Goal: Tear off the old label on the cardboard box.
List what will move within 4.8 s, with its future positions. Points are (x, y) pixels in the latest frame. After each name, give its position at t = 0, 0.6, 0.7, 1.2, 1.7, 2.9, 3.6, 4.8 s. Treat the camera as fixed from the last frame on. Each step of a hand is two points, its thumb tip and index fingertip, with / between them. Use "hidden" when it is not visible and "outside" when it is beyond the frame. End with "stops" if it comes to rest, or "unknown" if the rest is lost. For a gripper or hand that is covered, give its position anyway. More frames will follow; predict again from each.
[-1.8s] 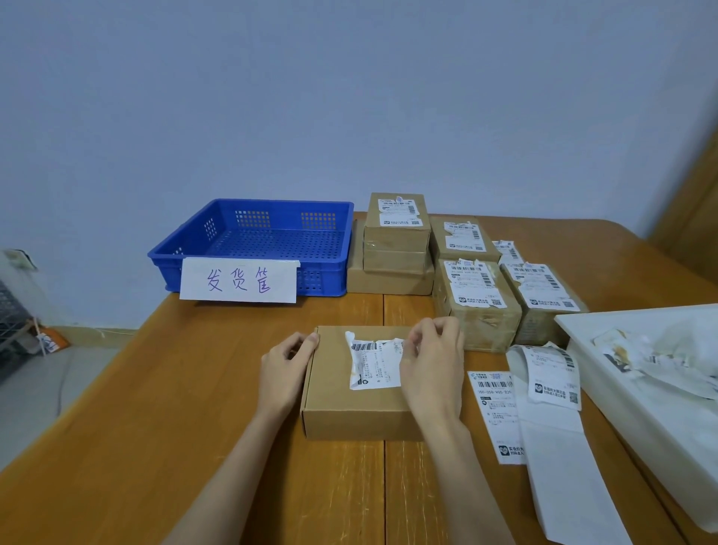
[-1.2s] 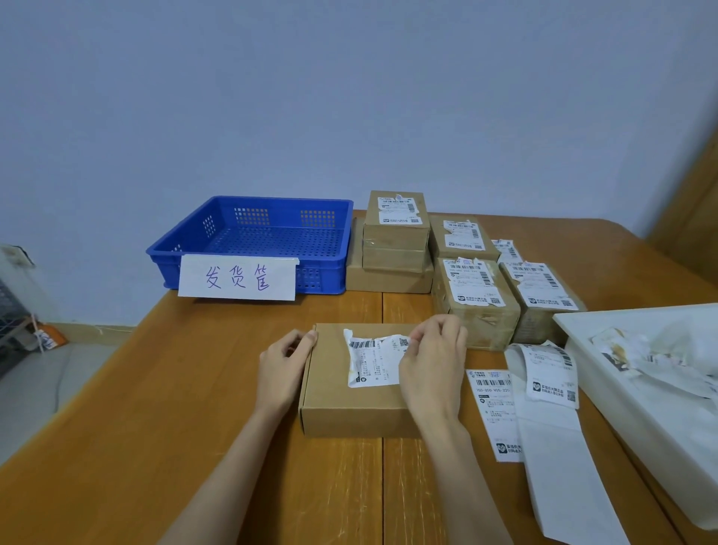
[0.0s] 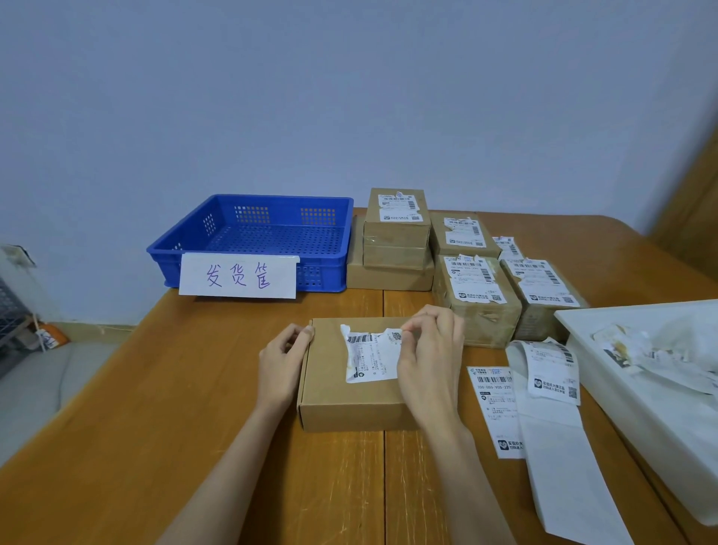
right hand: (409, 333)/(402, 334) (408, 331)/(402, 331) (407, 331)/(401, 332) (399, 326)/(394, 328) (388, 335)/(398, 352) (372, 326)/(368, 328) (364, 339)/(369, 329) (366, 336)/(365, 342)

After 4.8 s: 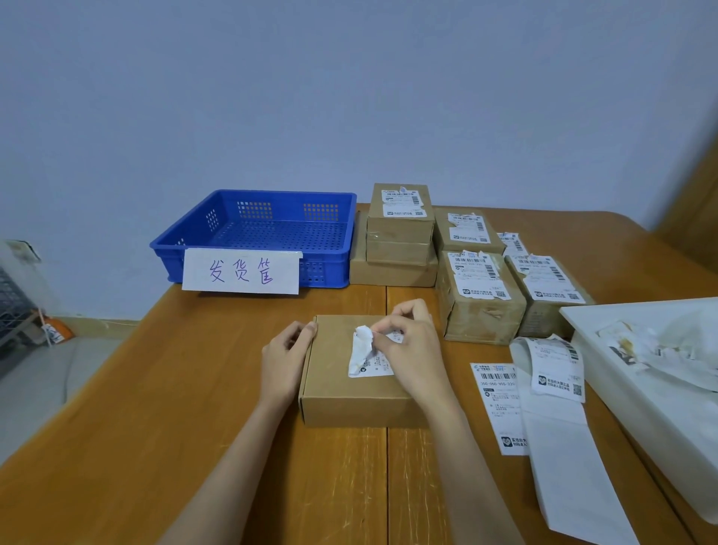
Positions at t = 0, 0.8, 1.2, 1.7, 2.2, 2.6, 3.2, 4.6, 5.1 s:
crumpled old shipping label: (371, 352) (377, 350) (362, 339) (365, 342) (361, 341) (367, 343) stops
right hand: (369, 332)/(368, 338) (385, 314)/(380, 303) (343, 366)/(362, 374) (360, 349)/(362, 357) (367, 333)/(368, 336) (355, 361)/(376, 368) (366, 349)/(372, 355) (385, 349)/(388, 356) (385, 364)/(389, 364)

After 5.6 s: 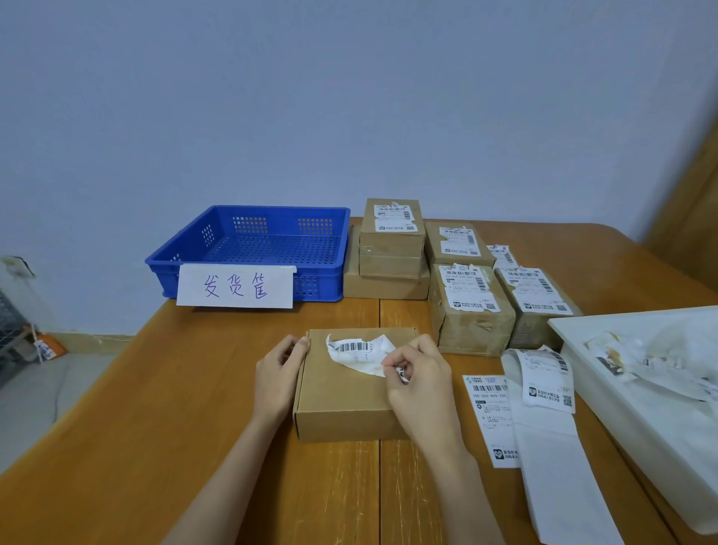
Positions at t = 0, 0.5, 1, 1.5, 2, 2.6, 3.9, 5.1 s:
crumpled old shipping label: (363, 353) (363, 354) (363, 354) (366, 357) (363, 353) (368, 349) (378, 344) (428, 329)
right hand: (389, 366)/(383, 368) (383, 367)/(380, 356) (391, 364)/(386, 365) (384, 367)/(381, 343) (365, 357)/(372, 365) (387, 347)/(387, 360) (386, 344)/(394, 360) (430, 325)/(425, 323)

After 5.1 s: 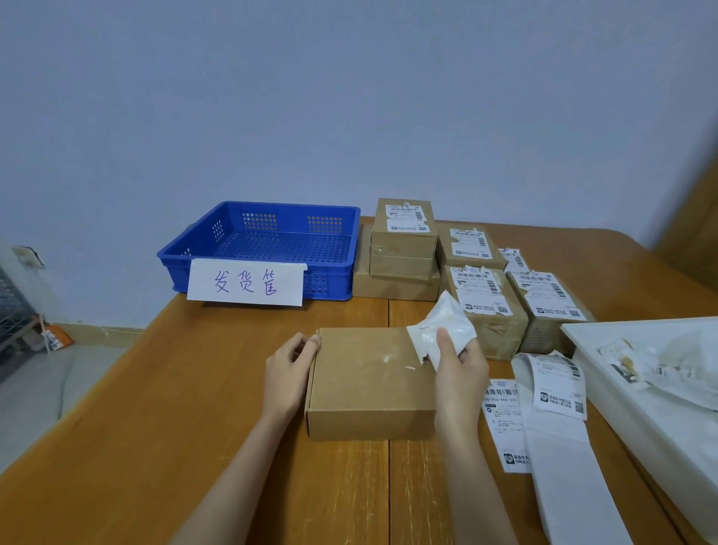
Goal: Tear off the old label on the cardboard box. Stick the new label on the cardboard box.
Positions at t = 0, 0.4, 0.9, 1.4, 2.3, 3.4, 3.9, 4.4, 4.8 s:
crumpled old shipping label: (441, 330) (440, 335) (537, 319) outside hidden hidden hidden hidden hidden
left hand: (316, 335)/(315, 362) (314, 336)/(321, 345) (458, 258)/(465, 269) (677, 425)/(685, 450) (666, 427)/(672, 435) (534, 381)/(521, 372) (524, 388)/(537, 385) (515, 379)/(531, 378) (516, 384)/(527, 375)
right hand: (443, 326)/(438, 325) (437, 334)/(437, 323) (532, 318)/(536, 310) outside (673, 408)/(699, 426) (671, 389)/(658, 396) (606, 358)/(599, 350) (526, 395)/(539, 375) (524, 394)/(535, 379)

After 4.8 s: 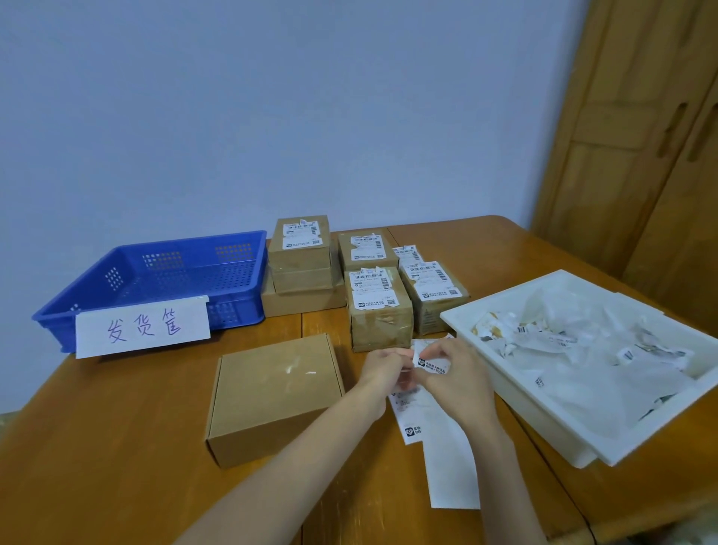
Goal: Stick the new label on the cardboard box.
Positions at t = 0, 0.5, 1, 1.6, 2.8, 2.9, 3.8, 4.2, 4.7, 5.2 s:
new white shipping label: (431, 357) (433, 360) (427, 345) (426, 345) (432, 347) (432, 345) (444, 328) (436, 306) (417, 310) (405, 317)
long white label backing strip: (448, 436) (449, 434) (448, 435) (445, 436) (433, 448) (433, 449) (392, 433) (391, 433) (376, 421) (376, 421)
left hand: (409, 364)/(418, 354) (416, 370)/(422, 359) (419, 367)/(424, 351) (421, 359)/(421, 348) (426, 357)/(412, 369) (418, 359)/(409, 369) (405, 381)/(397, 317) (430, 373)/(412, 334) (386, 286)/(400, 298) (384, 303)/(388, 306)
right hand: (414, 371)/(419, 356) (454, 354)/(453, 330) (423, 360)/(425, 355) (426, 357)/(424, 357) (457, 332)/(450, 340) (453, 334)/(449, 338) (462, 332)/(473, 311) (461, 329)/(457, 319) (449, 333)/(443, 332) (427, 318)/(454, 313)

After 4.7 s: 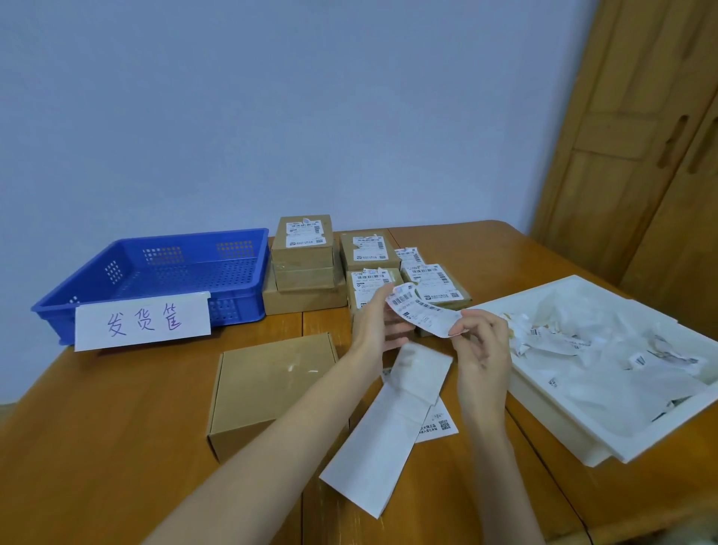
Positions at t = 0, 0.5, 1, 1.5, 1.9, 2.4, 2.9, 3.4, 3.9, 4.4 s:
new white shipping label: (424, 311) (414, 317) (366, 311) (291, 332) (284, 352) (281, 369) stops
left hand: (390, 287)/(404, 299) (388, 304)/(391, 307) (331, 300)/(331, 313) (255, 324)/(244, 342) (243, 343)/(235, 373) (242, 358)/(245, 381) (243, 355)/(251, 371) (247, 364)/(225, 389) (233, 364)/(218, 364) (226, 355)/(221, 360)
right hand: (452, 335)/(447, 334) (430, 320)/(457, 316) (398, 320)/(400, 345) (324, 333)/(328, 354) (320, 337)/(322, 361) (311, 348)/(318, 371) (312, 350)/(320, 372) (307, 356)/(328, 371) (241, 377)/(231, 364) (227, 394)/(234, 353)

